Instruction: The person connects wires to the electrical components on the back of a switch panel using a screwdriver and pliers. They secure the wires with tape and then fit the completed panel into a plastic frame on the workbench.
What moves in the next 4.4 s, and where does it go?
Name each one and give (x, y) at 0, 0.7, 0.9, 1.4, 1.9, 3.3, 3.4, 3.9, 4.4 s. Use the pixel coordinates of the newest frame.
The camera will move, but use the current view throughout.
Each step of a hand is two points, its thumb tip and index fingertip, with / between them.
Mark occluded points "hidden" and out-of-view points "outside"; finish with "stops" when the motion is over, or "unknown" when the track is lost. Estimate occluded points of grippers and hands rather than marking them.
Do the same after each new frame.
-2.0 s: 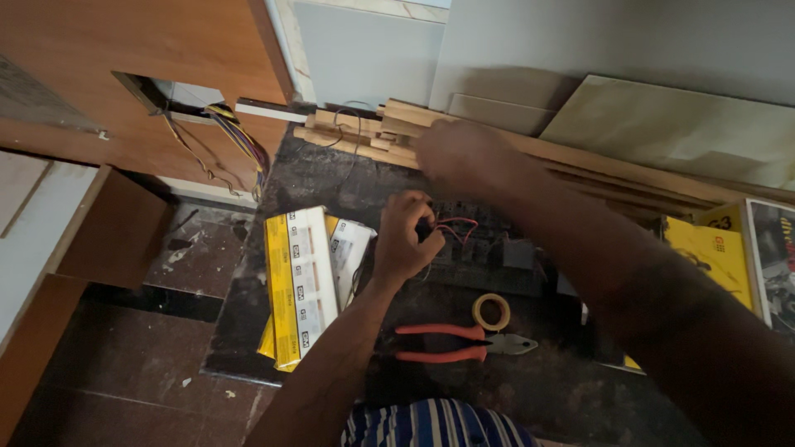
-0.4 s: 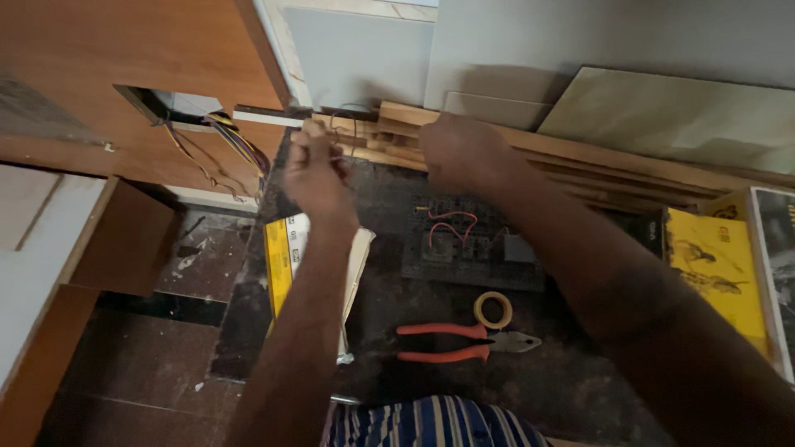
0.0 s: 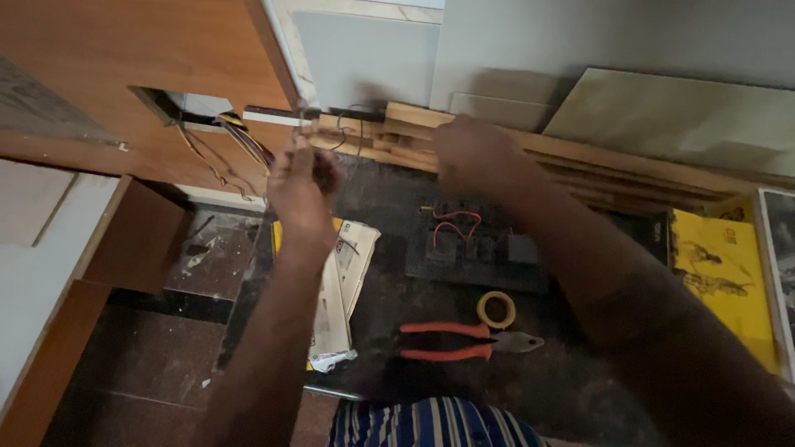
black switch panel: (478, 243) (478, 243) (478, 243) (484, 245) (487, 248) (481, 261) (482, 260) stops
short red wire: (456, 222) (456, 222) (456, 222) (456, 222) (455, 235) (442, 243) stops
left hand: (305, 139)/(314, 142) (329, 155)/(315, 126) (365, 160)/(360, 151) (446, 221)/(438, 195) (446, 238)/(434, 237) (421, 226)/(425, 207) (419, 224)/(423, 208) (420, 222)/(430, 198) (419, 214)/(414, 199)
right hand: (452, 173)/(455, 163) (453, 179)/(461, 171) (453, 187)/(457, 174) (464, 179)/(465, 172) (494, 204)/(502, 187) (425, 210)/(428, 203) (428, 213)/(428, 206) (445, 198)/(452, 190) (448, 193)/(441, 171)

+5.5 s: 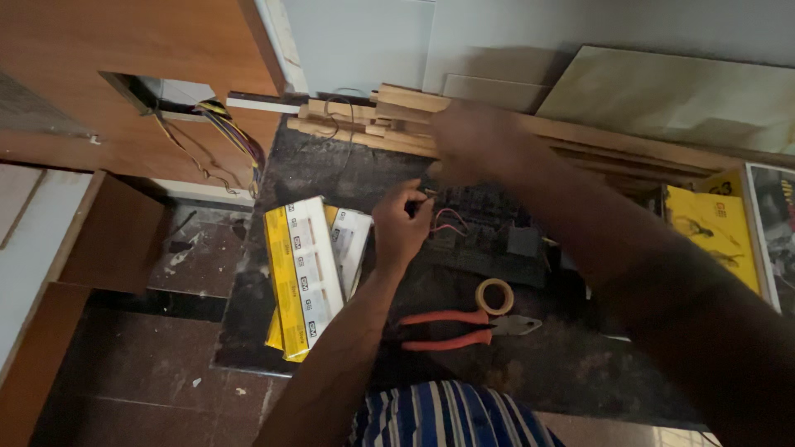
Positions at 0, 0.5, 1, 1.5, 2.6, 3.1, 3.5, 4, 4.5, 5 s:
right hand: (443, 176)/(455, 150) (451, 173)/(456, 161) (443, 172)/(446, 155) (451, 172)/(462, 153) (442, 170)/(442, 148) (424, 177)/(424, 167) (433, 166)/(431, 150) (432, 172)/(431, 161) (443, 173)/(445, 144) (425, 159)/(423, 144)

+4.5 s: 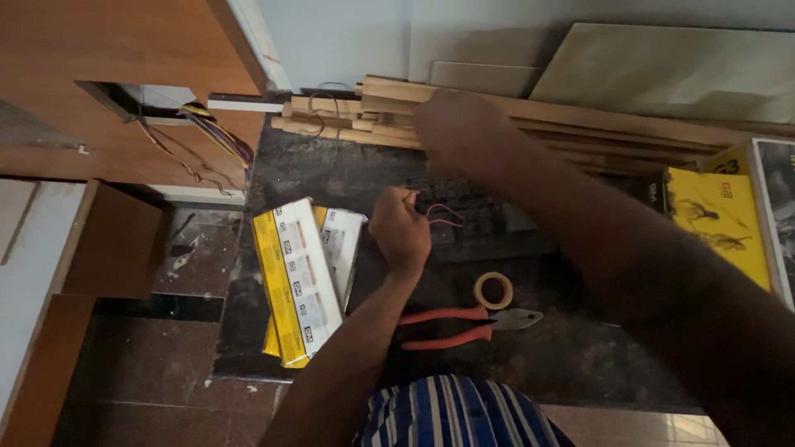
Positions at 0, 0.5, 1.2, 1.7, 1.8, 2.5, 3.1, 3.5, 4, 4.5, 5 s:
yellow screwdriver: hidden hidden hidden hidden hidden (460, 149) (514, 158) (512, 161) (499, 166) (516, 188) (505, 191)
left hand: (412, 193)/(409, 194) (417, 194)/(411, 198) (415, 191)/(411, 177) (414, 184)/(409, 186) (401, 176)/(399, 179) (377, 157)/(361, 150) (448, 212)/(434, 193) (445, 211)/(433, 192) (445, 221)/(436, 188) (441, 209)/(440, 206) (436, 228)/(429, 210)
right hand: (438, 169)/(439, 138) (419, 155)/(416, 139) (432, 156)/(433, 145) (436, 160)/(432, 135) (438, 159)/(435, 138) (465, 157)/(475, 134) (515, 170)/(513, 153) (517, 168)/(514, 156) (517, 173)/(518, 167) (529, 210)/(532, 194) (514, 218)/(513, 207)

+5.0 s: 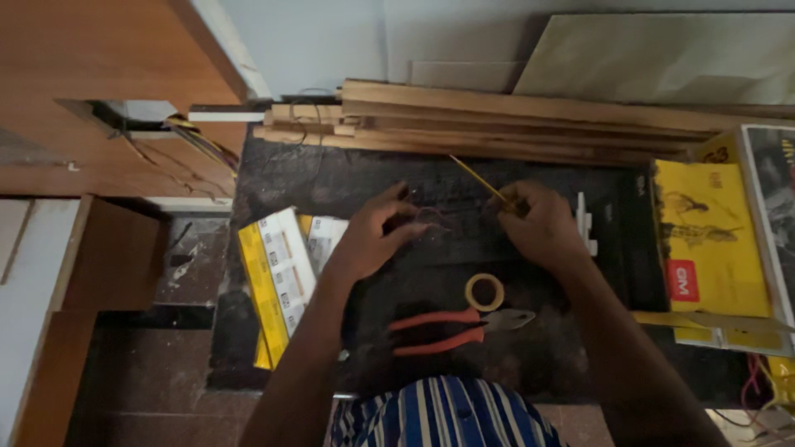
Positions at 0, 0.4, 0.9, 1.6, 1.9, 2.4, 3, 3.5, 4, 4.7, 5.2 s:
yellow screwdriver: (489, 187) (489, 190) (501, 179) (487, 184) (486, 185) (486, 186) (485, 185) (486, 186) (487, 188) (486, 189) (550, 180)
left hand: (421, 229)/(413, 211) (435, 214)/(427, 211) (413, 213)/(454, 194) (420, 198)/(429, 194) (427, 192)/(423, 188) (430, 199)/(427, 190) (416, 206)/(425, 205) (419, 199)/(424, 197) (414, 207)/(428, 196) (424, 196)/(423, 195) (450, 217)/(435, 200)
right hand: (500, 215)/(499, 203) (502, 215)/(498, 204) (500, 214)/(501, 206) (504, 211)/(497, 207) (504, 210)/(495, 206) (503, 208)/(495, 208) (502, 208)/(496, 209) (505, 212)/(496, 211) (504, 212)/(496, 209) (506, 212)/(500, 210) (526, 205)/(521, 205)

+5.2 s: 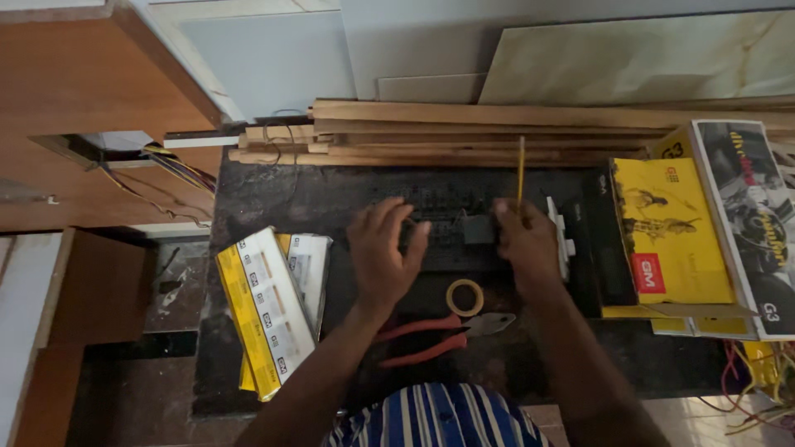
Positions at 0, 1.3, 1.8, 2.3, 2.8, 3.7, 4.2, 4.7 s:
yellow screwdriver: (520, 184) (503, 193) (496, 201) (500, 213) (493, 241) hidden hidden (498, 288)
left hand: (424, 226)/(408, 211) (441, 248)/(417, 230) (437, 250)/(415, 226) (432, 245)/(414, 224) (427, 250)/(409, 224) (369, 238)/(372, 231) (379, 232)/(374, 227) (387, 219)/(375, 227)
right hand: (499, 209)/(495, 210) (475, 218)/(483, 216) (481, 220)/(480, 222) (496, 252)/(500, 229) (498, 266)/(503, 245) (496, 256)/(500, 233) (478, 253)/(482, 230) (408, 269)/(409, 231)

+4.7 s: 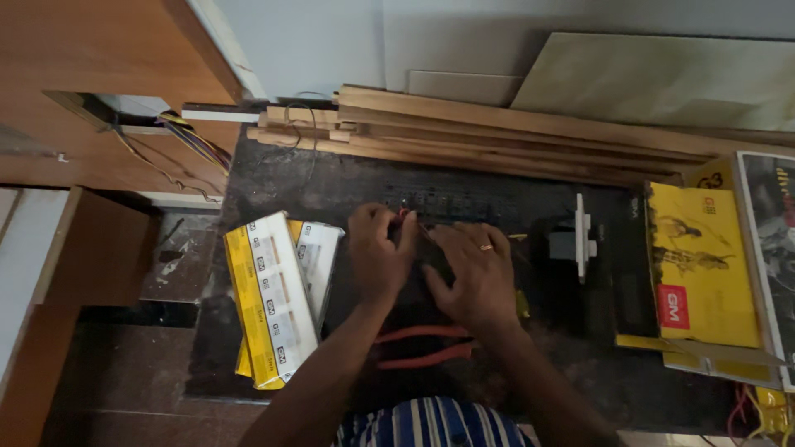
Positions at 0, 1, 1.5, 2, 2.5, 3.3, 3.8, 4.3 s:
black switch panel: (450, 232) (448, 232) (447, 232) (447, 232) (447, 232) (504, 147) (479, 196) (478, 170)
left hand: (410, 216)/(396, 222) (395, 216)/(389, 209) (353, 252)/(331, 230) (335, 284)/(291, 253) (335, 282)/(289, 245) (402, 239)/(434, 239) (406, 240)/(400, 205) (349, 217)/(392, 212)
right hand: (427, 271)/(434, 231) (430, 282)/(432, 229) (450, 290)/(485, 211) (462, 285)/(500, 200) (469, 289)/(497, 207) (500, 245)/(505, 195) (485, 266)/(470, 240) (508, 243)/(496, 206)

